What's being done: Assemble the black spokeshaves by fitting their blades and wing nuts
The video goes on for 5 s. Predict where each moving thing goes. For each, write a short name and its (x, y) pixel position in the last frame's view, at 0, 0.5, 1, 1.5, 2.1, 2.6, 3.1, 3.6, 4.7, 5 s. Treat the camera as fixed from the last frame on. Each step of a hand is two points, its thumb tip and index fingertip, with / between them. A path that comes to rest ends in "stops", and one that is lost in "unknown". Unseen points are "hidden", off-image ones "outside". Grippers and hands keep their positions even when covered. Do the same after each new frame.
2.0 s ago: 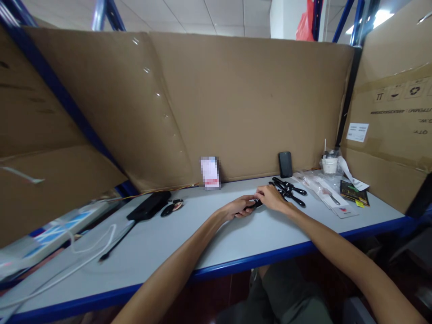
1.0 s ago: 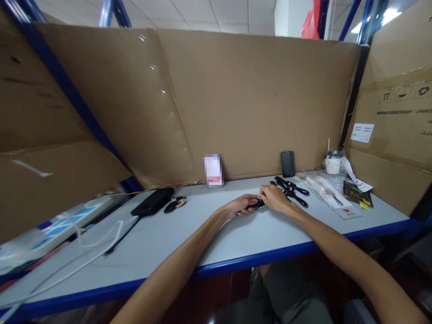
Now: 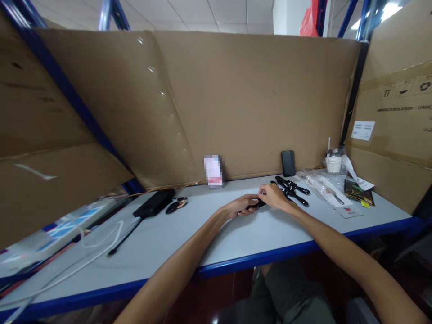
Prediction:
black spokeshave: (259, 203) (260, 202) (261, 203) (260, 203) (260, 203) (261, 203) (260, 202) (262, 202) (249, 192) (252, 189)
left hand: (261, 201)/(262, 204) (261, 201)/(262, 205) (261, 201)/(261, 205) (262, 201)/(262, 205) (262, 202)/(263, 204) (261, 202)/(264, 202) (260, 201)/(261, 203) (262, 204)/(260, 203) (247, 191)/(244, 189) (251, 192)/(247, 189)
right hand: (260, 195)/(259, 195) (258, 193)/(260, 199) (259, 193)/(262, 200) (258, 193)/(261, 199) (259, 193)/(261, 199) (261, 184)/(262, 191) (264, 196)/(263, 199) (259, 198)/(266, 203) (290, 178)/(293, 174) (288, 181)/(291, 179)

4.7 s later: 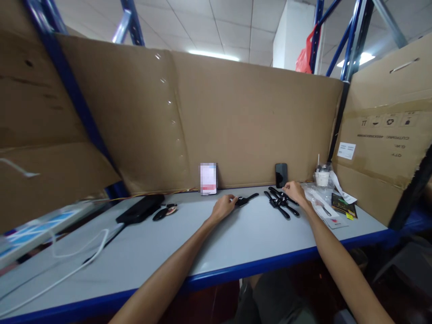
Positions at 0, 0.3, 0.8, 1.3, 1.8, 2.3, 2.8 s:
black spokeshave: (241, 202) (244, 199) (244, 200) (253, 201) (254, 200) (258, 200) (252, 200)
black spokeshave: (276, 203) (276, 203) (276, 203) (276, 203) (276, 203) (259, 218) (259, 218)
left hand: (239, 201)/(236, 199) (243, 202)/(239, 198) (244, 204)/(242, 198) (252, 207)/(251, 202) (257, 208)/(256, 199) (270, 209)/(266, 198) (262, 210)/(262, 201)
right hand: (281, 189)/(284, 186) (280, 192)/(283, 190) (281, 193)/(285, 191) (281, 195)/(285, 191) (275, 197)/(277, 193) (270, 201)/(271, 199) (273, 206)/(274, 202)

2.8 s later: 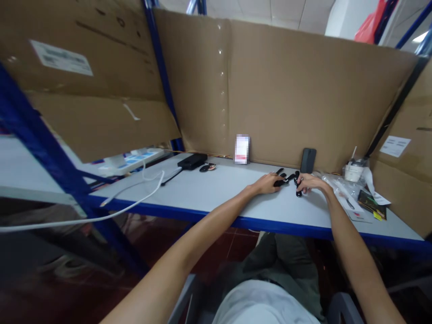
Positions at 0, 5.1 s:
black spokeshave: (276, 176) (271, 164)
black spokeshave: (288, 179) (268, 168)
right hand: (294, 186)/(296, 184) (280, 191)/(272, 191)

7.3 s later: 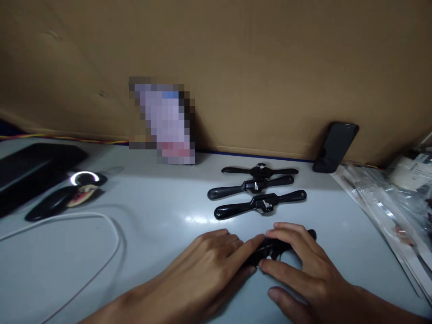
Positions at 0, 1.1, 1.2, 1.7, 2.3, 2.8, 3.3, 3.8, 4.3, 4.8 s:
black spokeshave cap plate: (268, 255) (268, 255) (266, 258) (266, 261) (265, 260) (265, 261) (268, 262) (268, 264) (267, 262) (266, 267)
silver wing nut: hidden hidden (269, 260) (269, 258) (269, 263) (271, 260) (270, 259) (271, 264) (268, 256) (272, 277)
left hand: (255, 263)/(269, 240) (255, 260)/(269, 241) (254, 259)/(268, 241) (252, 261)/(267, 242) (254, 259)/(269, 241) (249, 259)/(269, 239) (253, 261)/(267, 239) (251, 264)/(270, 240) (250, 260)/(267, 236) (250, 257)/(259, 239)
right hand: (275, 277)/(261, 265) (275, 274)/(261, 262) (279, 273)/(265, 270) (283, 261)/(268, 247) (276, 261)/(264, 259) (279, 255)/(269, 261) (285, 256)/(268, 231) (274, 263)/(270, 264) (278, 273)/(266, 273) (279, 280)/(273, 294)

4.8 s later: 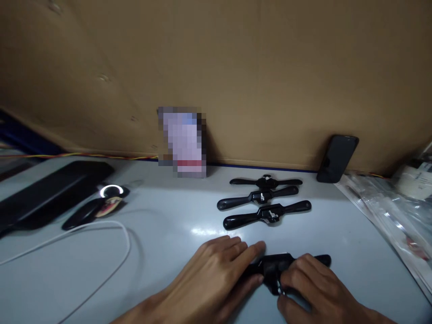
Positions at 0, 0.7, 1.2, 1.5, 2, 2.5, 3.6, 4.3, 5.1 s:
black spokeshave: (270, 213) (270, 213) (273, 215) (260, 211) (269, 239) (269, 250) (275, 256) (271, 247) (270, 245)
black spokeshave: (276, 265) (274, 250) (283, 258) (317, 255) (333, 234) (347, 239) stops
black spokeshave cap plate: (273, 278) outside (276, 319) (321, 276) (334, 263) hidden hidden hidden hidden
left hand: (257, 267)/(266, 249) (248, 265)/(269, 260) (252, 230)/(263, 211) (247, 224)/(256, 214) (248, 246)/(260, 240) (261, 261)/(273, 256) (260, 259)/(281, 238) (259, 258)/(272, 245) (260, 255)/(276, 238)
right hand: (287, 291)/(281, 308) (291, 275)/(280, 271) outside/(254, 305) (331, 280)/(313, 292) (320, 228)/(312, 225) (279, 251)/(284, 246) (292, 253)/(286, 264) (283, 248)/(270, 241) (281, 250)/(272, 251)

